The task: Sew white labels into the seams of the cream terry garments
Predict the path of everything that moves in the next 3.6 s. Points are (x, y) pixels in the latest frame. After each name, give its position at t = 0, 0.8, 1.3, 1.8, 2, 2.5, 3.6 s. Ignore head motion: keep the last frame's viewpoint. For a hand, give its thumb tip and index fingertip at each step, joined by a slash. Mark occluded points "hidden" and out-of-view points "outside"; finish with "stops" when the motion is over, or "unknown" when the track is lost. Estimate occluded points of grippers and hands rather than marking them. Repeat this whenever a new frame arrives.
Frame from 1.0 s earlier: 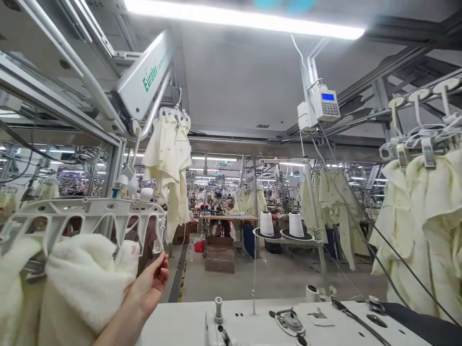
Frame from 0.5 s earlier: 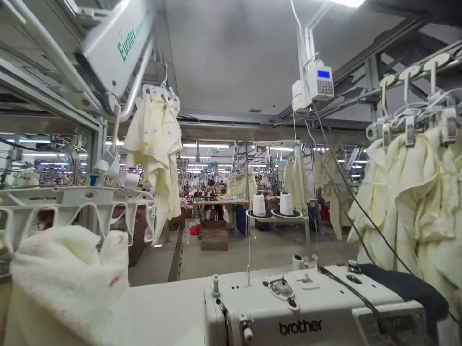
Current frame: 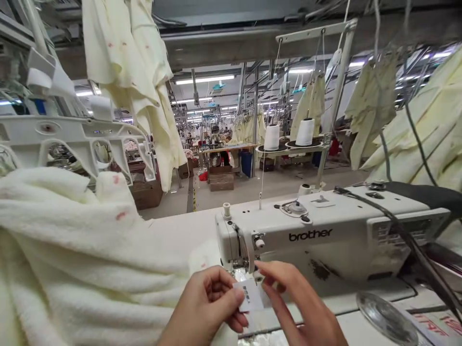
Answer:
cream terry garment: (83, 264) (108, 283) (119, 283) (108, 288) (113, 287) (118, 285) (127, 284)
small white label: (248, 295) hidden hidden hidden hidden (234, 313) (239, 303)
left hand: (250, 286)/(237, 294) (225, 291)/(229, 300) (222, 288)/(227, 295) (226, 294)/(231, 298) (226, 296)/(231, 295) (229, 306)/(229, 310) (232, 301)/(232, 302)
right hand: (270, 291)/(257, 272) outside (248, 328)/(248, 343) unknown

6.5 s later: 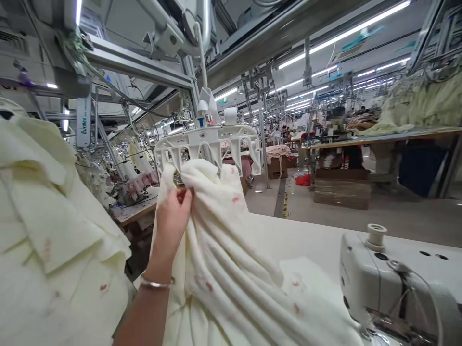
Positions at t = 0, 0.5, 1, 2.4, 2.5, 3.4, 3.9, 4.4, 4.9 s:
cream terry garment: (220, 255) (247, 258) (206, 239) stops
cream terry garment: hidden hidden (264, 289) outside outside outside (280, 308) (280, 307) (281, 303)
left hand: (188, 189)/(185, 197) (276, 179)/(262, 199) (319, 331)/(318, 322) (325, 326)/(344, 324) (333, 323)/(352, 320) (340, 315)/(345, 323) (302, 340)/(341, 322) outside outside

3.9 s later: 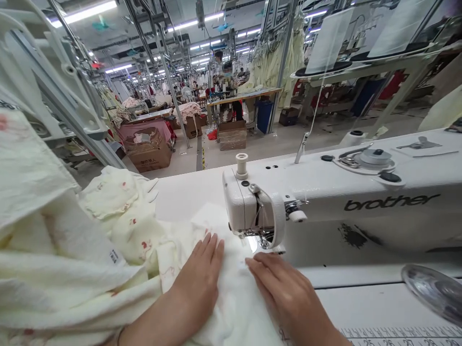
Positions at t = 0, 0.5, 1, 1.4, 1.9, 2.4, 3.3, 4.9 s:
cream terry garment: (184, 269) (184, 267) (186, 262) (186, 262) (185, 263) (186, 264) (186, 263) (181, 252)
small white label: (243, 262) (245, 262) (248, 260) (247, 259) (246, 260) (248, 260) (249, 259) (242, 246)
left hand: (206, 276)/(227, 243) (237, 263)/(244, 254) (239, 254)/(239, 257) (235, 256)/(237, 258) (235, 256)/(236, 255) (239, 298)/(253, 269) (238, 297)/(250, 271) (236, 282)/(246, 259)
right hand: (264, 269)/(246, 260) (272, 297)/(258, 280) (271, 288)/(258, 278) (267, 287)/(253, 267) (265, 286)/(253, 268) (267, 287)/(254, 269) (270, 286)/(254, 267) (273, 261)/(249, 247)

